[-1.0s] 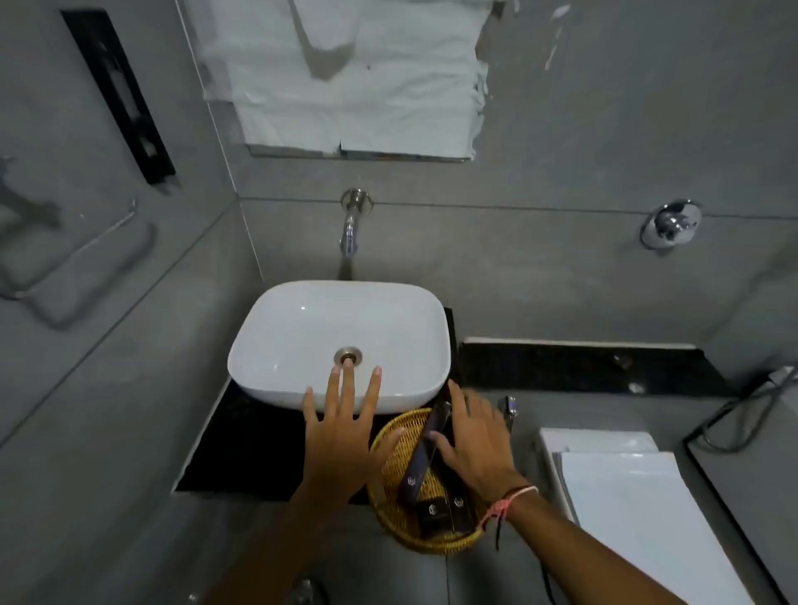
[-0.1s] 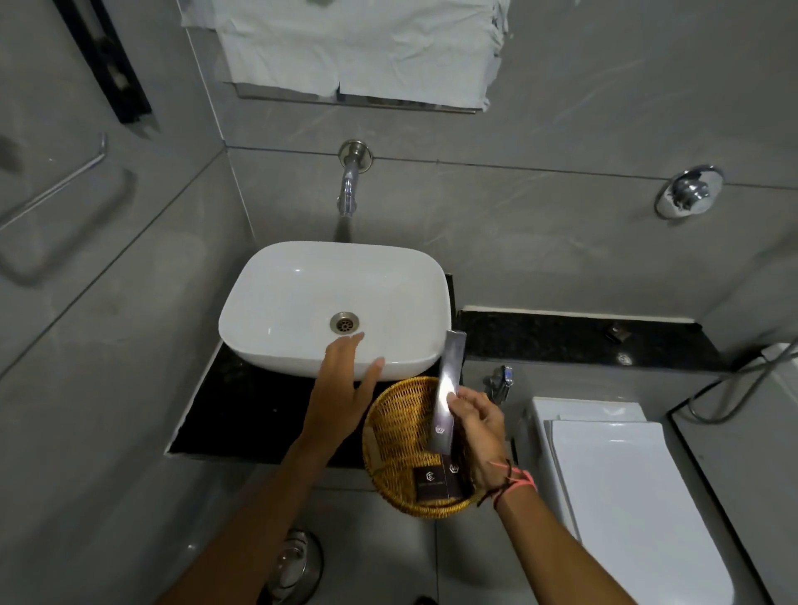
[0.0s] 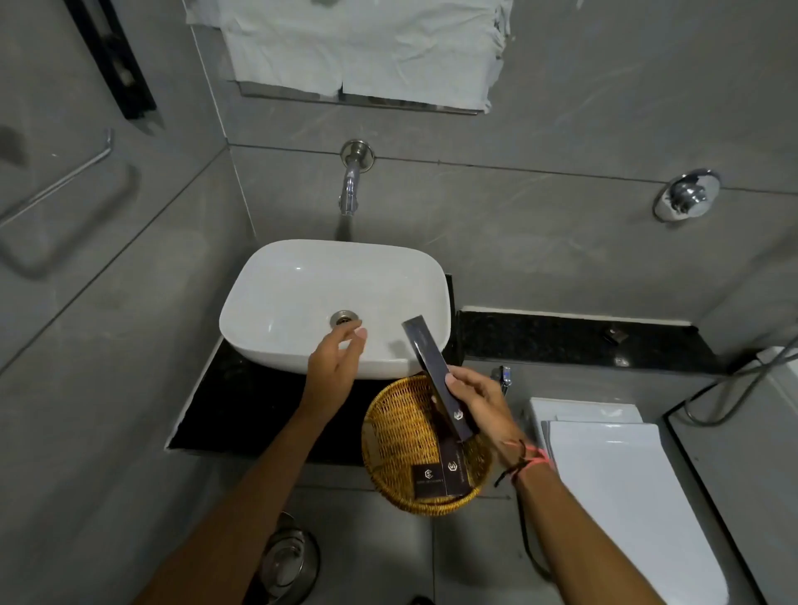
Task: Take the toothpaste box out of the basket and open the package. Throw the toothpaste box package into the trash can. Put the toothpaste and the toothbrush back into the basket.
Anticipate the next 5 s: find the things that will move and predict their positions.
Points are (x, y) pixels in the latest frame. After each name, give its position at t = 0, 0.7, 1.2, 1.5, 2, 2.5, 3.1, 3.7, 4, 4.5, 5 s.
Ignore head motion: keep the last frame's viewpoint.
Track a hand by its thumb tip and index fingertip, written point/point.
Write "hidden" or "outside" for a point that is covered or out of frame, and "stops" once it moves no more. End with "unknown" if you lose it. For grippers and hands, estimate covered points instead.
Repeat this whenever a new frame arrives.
long dark toothpaste box: (438, 378) (381, 379) (386, 384) (380, 376) (380, 381) (423, 378) (270, 477) (293, 554) (277, 560) stops
small toothpaste tube with red cap: hidden hidden hidden hidden (326, 422) (275, 432) outside outside outside (201, 588) (265, 439)
white toothbrush: hidden hidden hidden hidden (334, 435) (324, 415) (187, 564) outside (235, 604) (242, 570) (320, 487)
left hand: (362, 334)/(361, 327) (328, 402)/(333, 379) (330, 409)/(338, 391) (326, 406)/(341, 387) (325, 398)/(341, 398) (283, 437)/(285, 424) outside outside outside (212, 589)/(209, 576) (274, 448)/(265, 435)
right hand: (447, 382)/(439, 372) (400, 364)/(397, 343) (402, 368)/(401, 345) (384, 355)/(388, 325) (358, 365)/(366, 325) (432, 359)/(441, 367) (277, 517)/(278, 502) (288, 568)/(299, 553) (288, 601)/(303, 541) (257, 589)/(252, 530) (348, 502)/(337, 522)

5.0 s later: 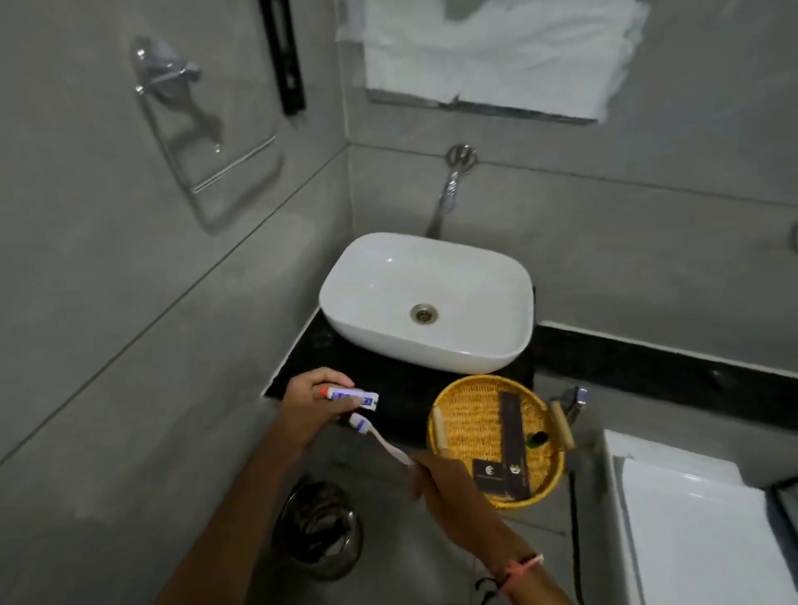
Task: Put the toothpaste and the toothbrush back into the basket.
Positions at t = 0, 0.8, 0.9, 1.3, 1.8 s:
small toothpaste tube with red cap: (349, 397) (467, 435) stops
white toothbrush: (391, 449) (548, 439) (536, 433) (503, 418) (494, 407)
left hand: (355, 407)/(348, 395) (467, 430)/(474, 419) (464, 429)/(471, 418) (465, 398)/(455, 382) (449, 387)/(431, 341)
right hand: (415, 468)/(403, 484) (550, 450)/(535, 447) (538, 443)/(524, 439) (502, 425)/(501, 426) (492, 417)/(494, 416)

